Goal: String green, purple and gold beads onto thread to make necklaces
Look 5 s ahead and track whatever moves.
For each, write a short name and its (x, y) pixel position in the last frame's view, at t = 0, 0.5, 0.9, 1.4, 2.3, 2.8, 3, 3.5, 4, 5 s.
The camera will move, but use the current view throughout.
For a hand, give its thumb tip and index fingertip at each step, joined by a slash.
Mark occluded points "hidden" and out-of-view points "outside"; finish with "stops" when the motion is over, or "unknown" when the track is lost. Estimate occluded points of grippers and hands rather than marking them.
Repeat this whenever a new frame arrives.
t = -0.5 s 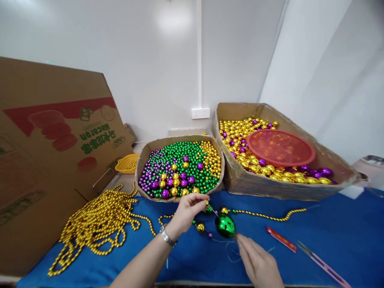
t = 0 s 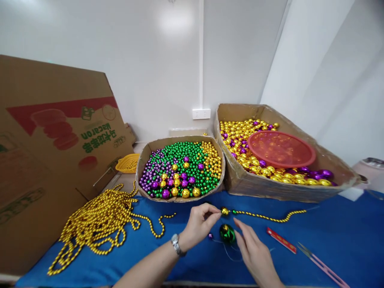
long beading needle: (220, 208) (223, 202) (215, 210) (215, 213) (218, 205) (220, 202) (218, 205) (215, 208) (215, 205) (211, 210)
large green bead: (227, 234) (219, 243) stops
large purple bead: hidden hidden (200, 183) (202, 193) (226, 218) (229, 216) (227, 218) (224, 220) (226, 220) (221, 222)
small green bead: hidden hidden hidden hidden hidden hidden (207, 189) (205, 194) (219, 210) (214, 213)
left hand: (220, 215)/(222, 215) (202, 184)/(202, 182) (198, 178)/(200, 175) (202, 192)/(202, 186) (205, 183)/(208, 182) (210, 180)/(213, 179) (205, 187)/(208, 185) (205, 195)/(208, 190) (184, 183)/(186, 182) (201, 196)/(204, 189)
right hand: (237, 234)/(232, 221) (235, 223)/(227, 216) (228, 232)/(220, 226) (228, 234)/(219, 227) (235, 233)/(228, 226) (238, 232)/(231, 225) (236, 233)/(228, 226) (234, 234)/(227, 228) (235, 236)/(228, 228) (232, 237)/(225, 228)

